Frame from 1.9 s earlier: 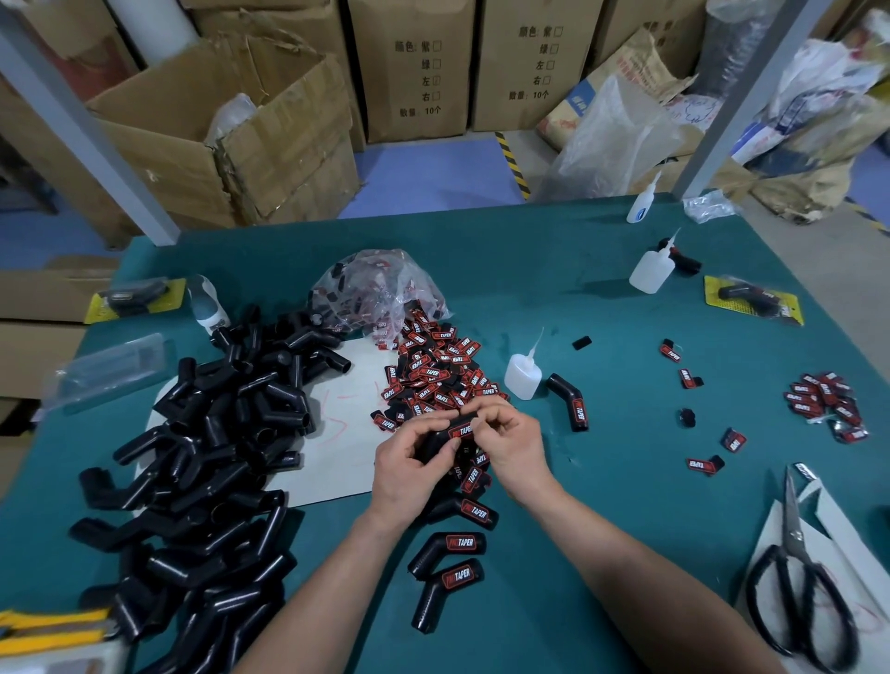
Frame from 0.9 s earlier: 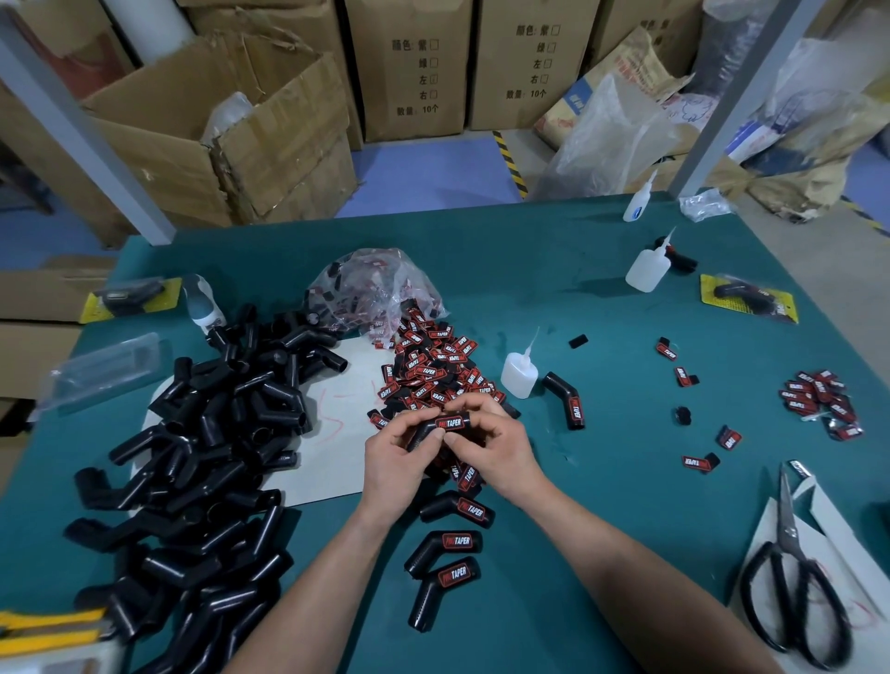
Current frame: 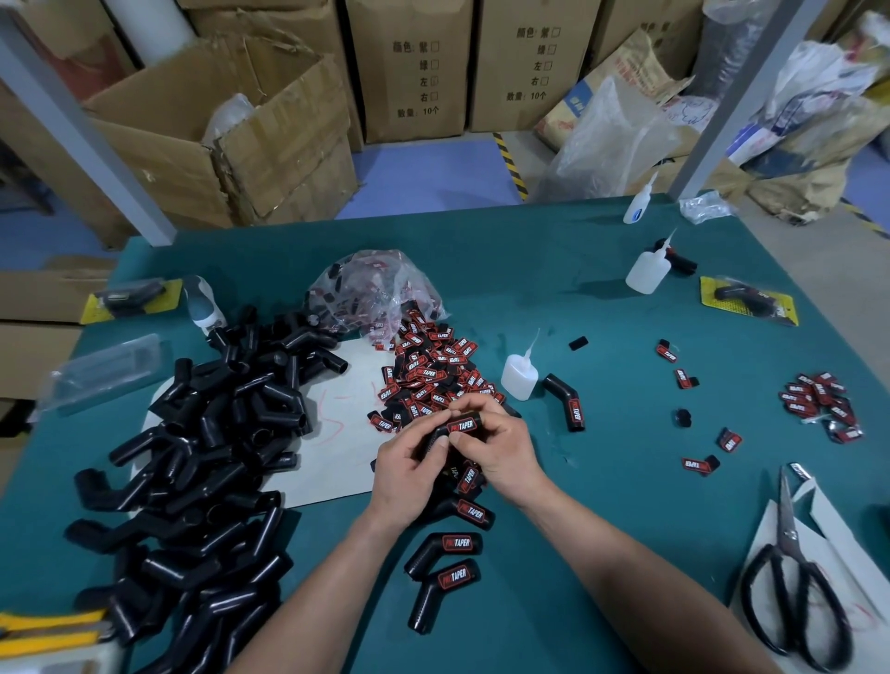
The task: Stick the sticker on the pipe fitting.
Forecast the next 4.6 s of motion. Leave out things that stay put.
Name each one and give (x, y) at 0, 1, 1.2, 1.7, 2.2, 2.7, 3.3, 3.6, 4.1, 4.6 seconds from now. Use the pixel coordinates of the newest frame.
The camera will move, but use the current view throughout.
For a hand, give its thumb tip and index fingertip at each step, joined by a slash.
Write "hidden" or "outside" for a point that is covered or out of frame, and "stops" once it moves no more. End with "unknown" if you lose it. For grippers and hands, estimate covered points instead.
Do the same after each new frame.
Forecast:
black angled pipe fitting with red sticker: (448, 428) (440, 433) (443, 432) (447, 433) (444, 431) (436, 420) (444, 427) (446, 429) (444, 427) (564, 402)
right hand: (450, 431)/(446, 425) (460, 422)/(458, 431) (454, 430)/(452, 435) (452, 434)/(445, 427) (466, 417)/(445, 426) (466, 417)/(464, 409) (466, 420)/(467, 430) (465, 420)/(463, 432) (452, 433)/(451, 409) (567, 411)/(576, 404)

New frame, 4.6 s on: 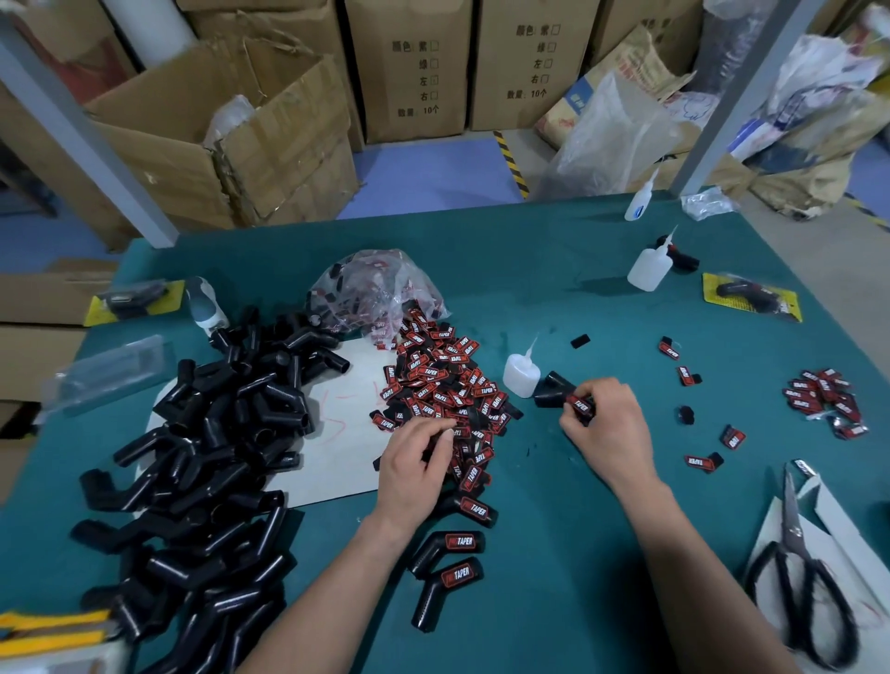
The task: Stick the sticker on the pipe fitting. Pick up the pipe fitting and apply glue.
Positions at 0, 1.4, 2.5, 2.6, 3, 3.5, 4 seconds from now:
plain black angled pipe fitting: hidden (460, 439) (426, 421) (424, 422) (416, 417) (419, 417) (425, 418)
white glue squeeze bottle: (521, 374) (521, 374) (521, 374) (521, 374) (489, 394) (537, 379) (552, 383)
left hand: (446, 432)/(453, 425) (439, 425)/(432, 420) (422, 432)/(429, 404) (429, 438)/(423, 415) (423, 423)/(403, 396) (425, 422)/(410, 397) (430, 425)/(416, 399)
right hand: (569, 409)/(577, 402) (477, 454)/(476, 416) (510, 392)/(539, 358) (506, 392)/(540, 356) (477, 409)/(502, 371) (539, 377)/(531, 381) (551, 374)/(545, 389)

